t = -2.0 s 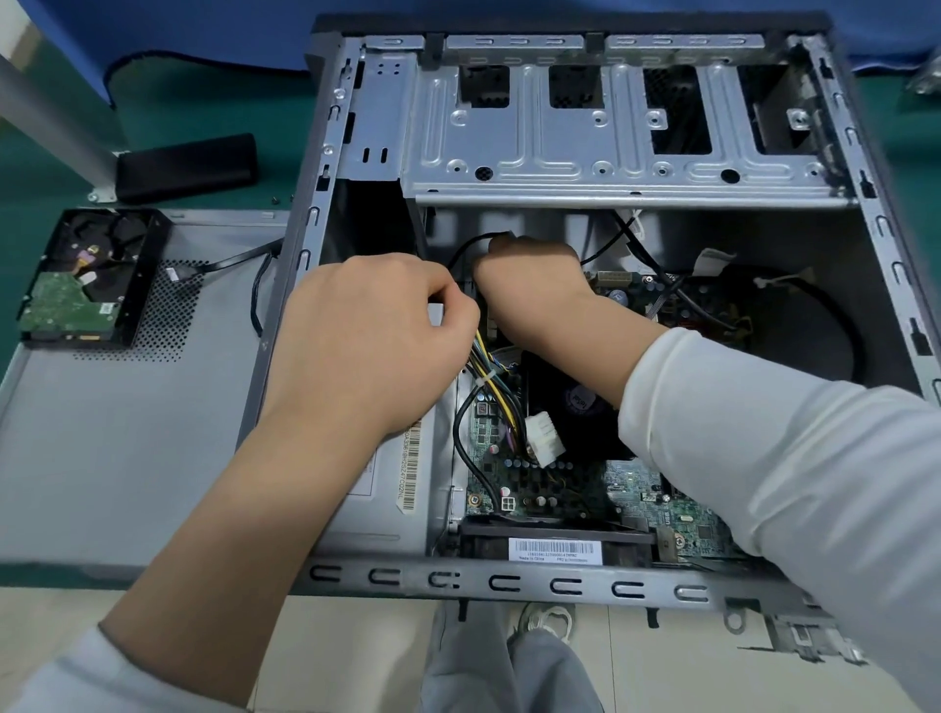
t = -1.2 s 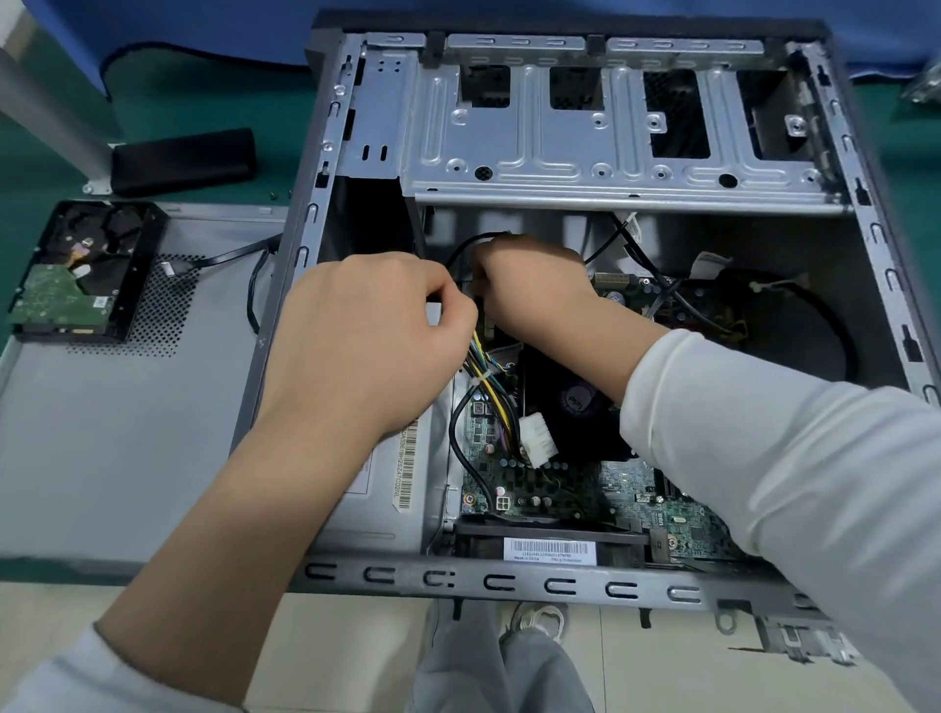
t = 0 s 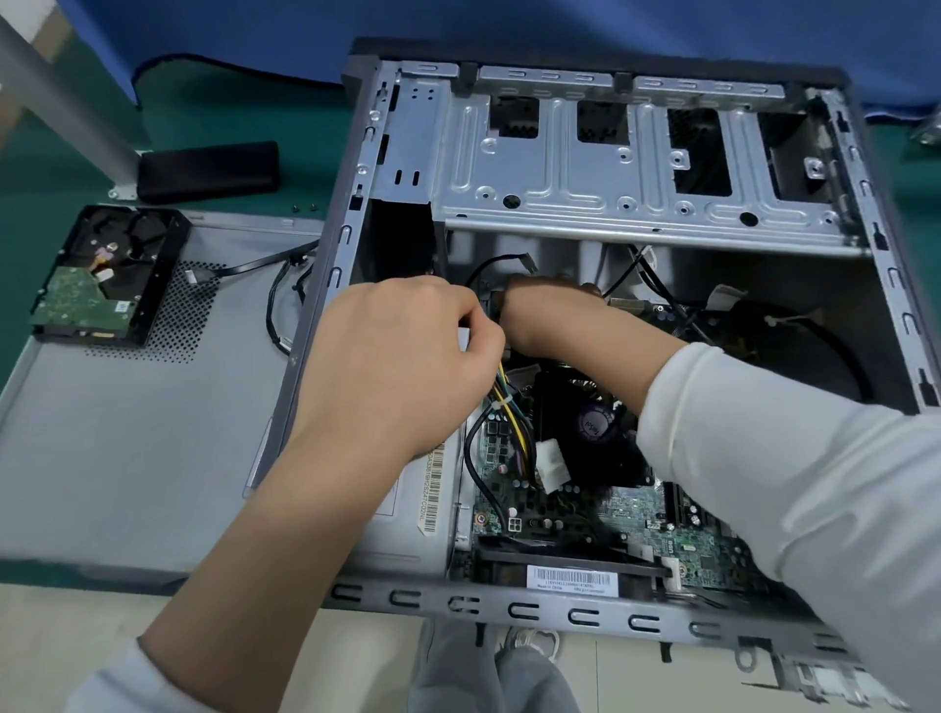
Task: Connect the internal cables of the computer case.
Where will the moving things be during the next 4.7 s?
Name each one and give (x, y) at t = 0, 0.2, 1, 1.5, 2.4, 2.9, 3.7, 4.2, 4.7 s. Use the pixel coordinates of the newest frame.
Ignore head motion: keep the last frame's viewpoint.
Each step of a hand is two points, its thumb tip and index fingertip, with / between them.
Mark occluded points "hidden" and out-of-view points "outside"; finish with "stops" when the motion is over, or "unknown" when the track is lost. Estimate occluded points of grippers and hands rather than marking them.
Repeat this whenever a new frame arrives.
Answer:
yellow and black power cable with wide white connector: (513, 419) (512, 419) (511, 418) (524, 415) (544, 396) (547, 289) (643, 349) (620, 303) (568, 280)
yellow and black power cable with small white four-pin plug: hidden hidden hidden hidden hidden (535, 435) (589, 363) (574, 376) hidden
left hand: (477, 302)/(461, 341) (478, 302)/(460, 345) (476, 304)/(462, 343) (480, 307)/(466, 345) (581, 349)/(499, 337) (537, 190)/(463, 296) (643, 332)/(568, 302) (598, 340)/(592, 268) (559, 348)/(606, 348)
right hand: (509, 328)/(500, 315) (502, 326)/(497, 314) (502, 318)/(497, 305) (492, 294)/(502, 272) (611, 349)/(591, 349) (556, 461)/(537, 441) (632, 373)/(639, 324) (672, 366)/(664, 322) (665, 316)/(656, 306)

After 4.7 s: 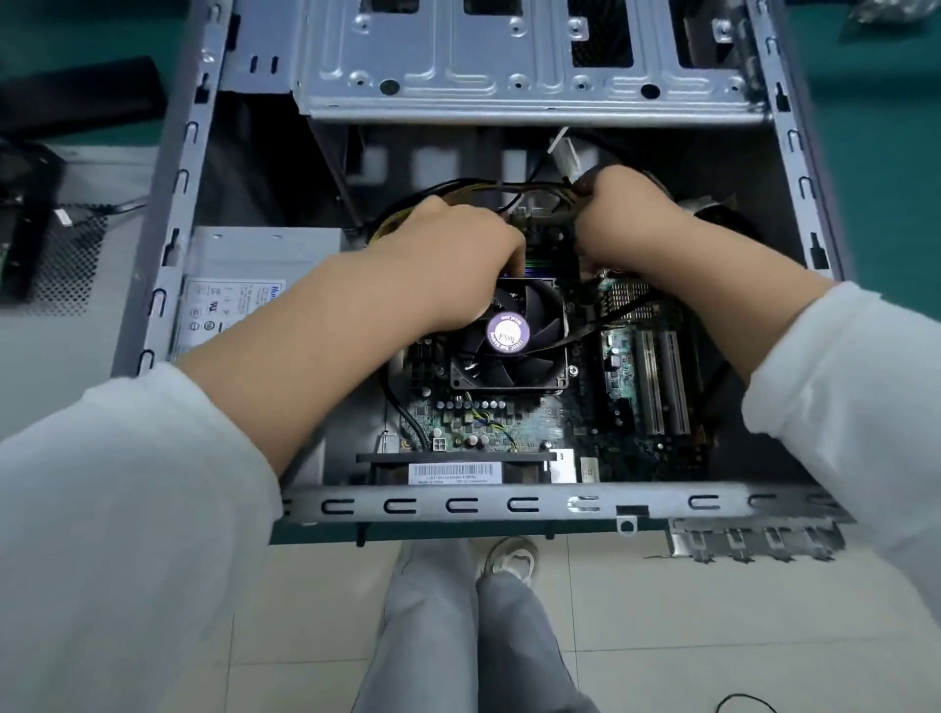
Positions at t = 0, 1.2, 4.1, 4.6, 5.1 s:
yellow and black power cable with wide white connector: (478, 187) (505, 180) (532, 195) (525, 188) (525, 189)
left hand: (471, 259)/(523, 258) (474, 245)/(487, 243) unknown
right hand: (583, 220)/(578, 212) (559, 200)/(559, 193) (568, 208)/(557, 210) (566, 202)/(560, 200) (552, 222)/(558, 226)

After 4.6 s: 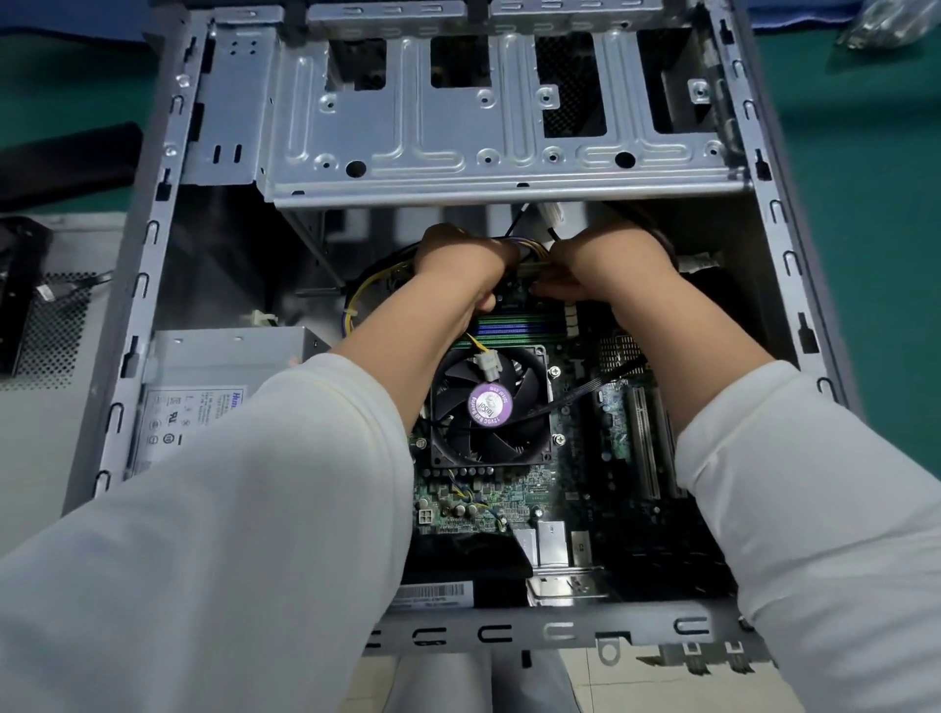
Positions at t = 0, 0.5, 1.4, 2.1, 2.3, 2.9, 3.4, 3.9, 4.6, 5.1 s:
yellow and black power cable with wide white connector: (507, 243) (508, 243) (446, 248) stops
yellow and black power cable with small white four-pin plug: (488, 362) (492, 362) hidden hidden hidden hidden hidden hidden (305, 319) hidden
flat black SATA cable: (588, 387) (588, 387) (588, 387) (588, 387) (588, 387) (597, 388) (607, 390) (626, 295) (609, 284) (534, 248)
left hand: (521, 245)/(498, 252) (529, 244)/(503, 253) (423, 344)/(432, 343) (412, 350)/(427, 361) (416, 348)/(433, 356) (420, 348)/(438, 359) (442, 343)/(488, 307) (529, 354)/(454, 303) (271, 227)/(304, 244) (426, 363)/(473, 255)
right hand: (552, 252)/(545, 251) (538, 271)/(544, 275) (578, 336)/(524, 283) (552, 315)/(495, 282) (527, 307)/(451, 286) (567, 331)/(523, 300) (546, 391)/(565, 394) (595, 294)/(602, 288) (602, 301)/(594, 293) (558, 252)/(558, 263)

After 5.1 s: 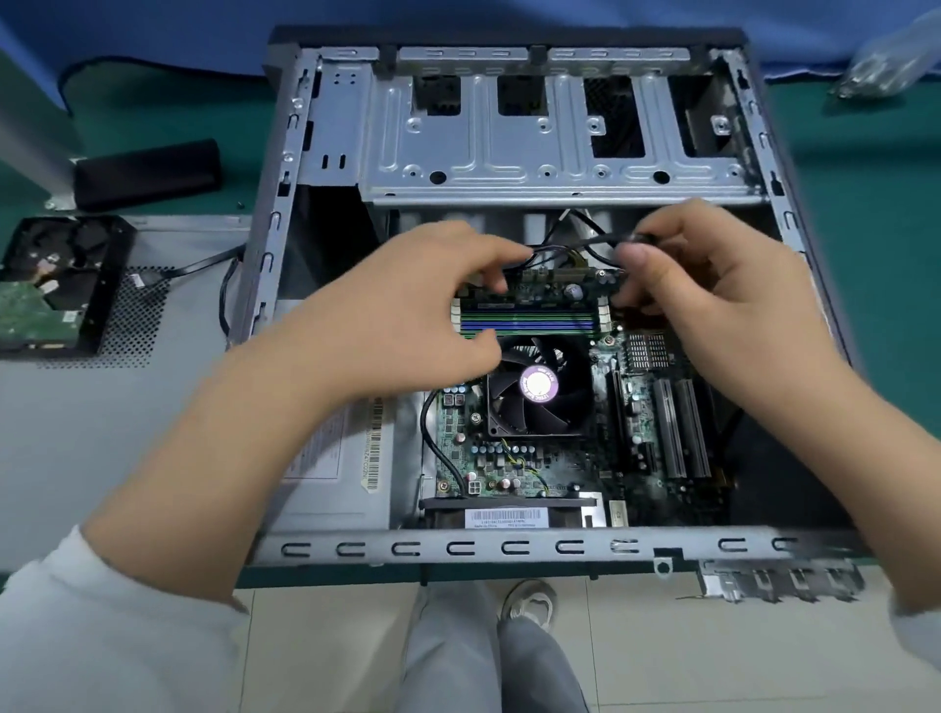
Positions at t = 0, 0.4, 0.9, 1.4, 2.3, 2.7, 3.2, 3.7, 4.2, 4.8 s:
yellow and black power cable with small white four-pin plug: hidden hidden hidden (471, 330) (391, 237) (392, 235) (395, 235) stops
flat black SATA cable: (595, 241) (557, 248) (509, 197) (539, 196) (595, 193) stops
left hand: (502, 333)/(539, 248) (519, 280)/(502, 281) (486, 244)/(454, 240) (426, 287)/(457, 242) (391, 235)/(384, 233) (391, 231)/(381, 227) (394, 227)/(383, 226) (395, 233)/(388, 227) stops
right hand: (620, 241)/(620, 249) (594, 251)/(624, 215) (440, 299)/(432, 272) (464, 327)/(451, 316) (443, 330)/(438, 316) (520, 286)/(531, 250) (443, 336)/(442, 335) (450, 341)/(438, 331) (435, 347)/(443, 333) (446, 343)/(448, 329)

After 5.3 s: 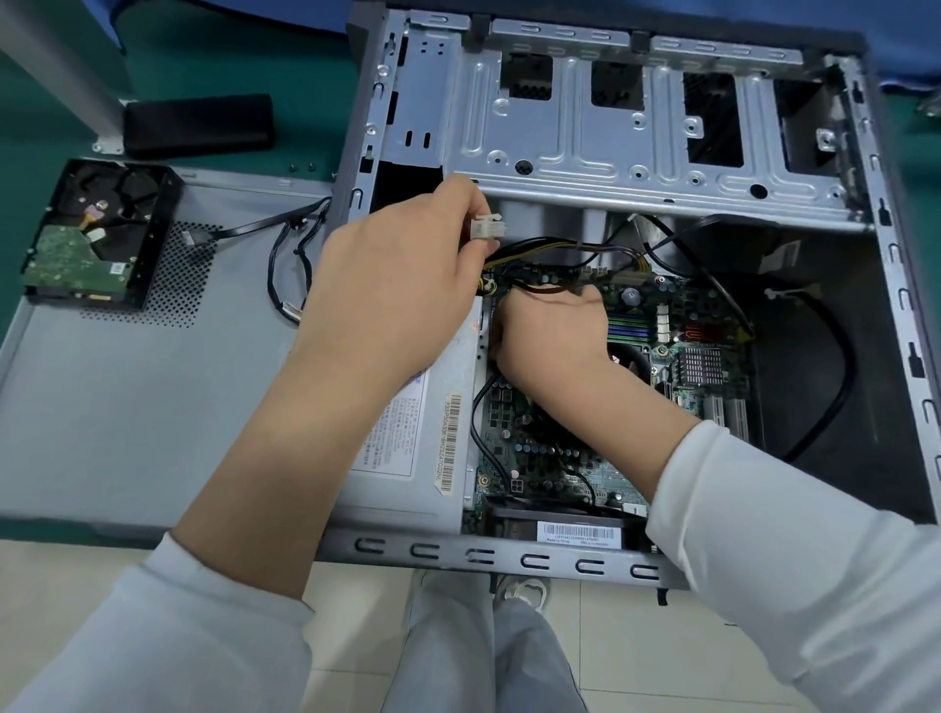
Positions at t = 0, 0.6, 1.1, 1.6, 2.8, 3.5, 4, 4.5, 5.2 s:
yellow and black power cable with small white four-pin plug: (487, 229) (485, 229) (484, 229) (487, 229) (543, 309) (502, 283) (502, 281) (504, 277) (552, 315)
flat black SATA cable: (718, 209) (718, 209) hidden hidden (565, 321) (564, 291) (545, 295) (553, 289) (605, 314)
thin multicolored fan wire with small plug: (576, 473) (576, 473) (576, 473) (576, 473) (576, 473) (576, 473) (576, 473) (529, 430) (650, 455)
left hand: (485, 221)/(476, 217) (490, 221)/(477, 216) (484, 223)/(472, 219) (483, 223)/(474, 217) (589, 356)/(562, 303) (519, 305)/(493, 305) (514, 299)/(486, 297) (524, 293)/(501, 293) (583, 323)/(560, 310)
right hand: (505, 328)/(521, 332) (494, 336)/(480, 328) (526, 348)/(513, 337) (531, 351)/(512, 340) (573, 333)/(592, 299) (515, 360)/(510, 316) (519, 367)/(497, 327) (503, 404)/(496, 406) (734, 439)/(714, 448)

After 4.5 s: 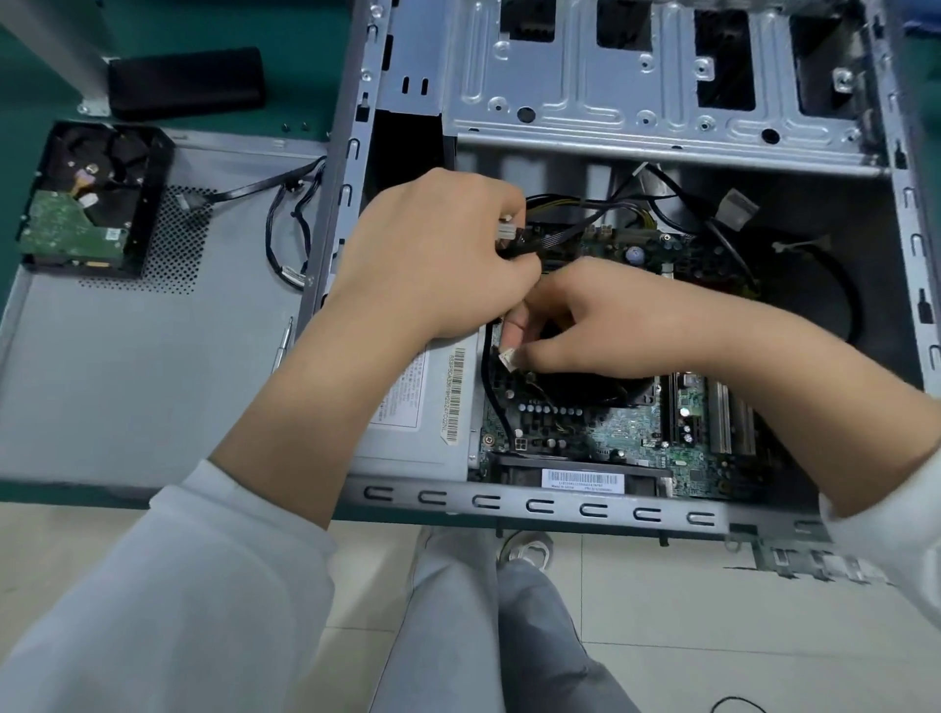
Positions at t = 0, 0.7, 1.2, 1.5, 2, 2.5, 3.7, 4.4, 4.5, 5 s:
yellow and black power cable with small white four-pin plug: (506, 231) (555, 270) stops
flat black SATA cable: (556, 240) (599, 265) stops
thin multicolored fan wire with small plug: (532, 387) (652, 412) (628, 421) (631, 427) stops
left hand: (526, 246)/(503, 248) (586, 277)/(563, 266) (588, 275)/(560, 270) (590, 273)/(561, 268) (587, 271)/(558, 265) (585, 269)/(560, 264) (587, 273)/(560, 266) stops
right hand: (506, 360)/(499, 363) (736, 393)/(716, 402) (663, 427)/(658, 427) (666, 429)/(649, 430) (659, 431)/(646, 430) (667, 431)/(653, 432) (661, 438)/(665, 430) (662, 433)/(654, 432) (657, 431)/(653, 422) (650, 435)/(657, 418)

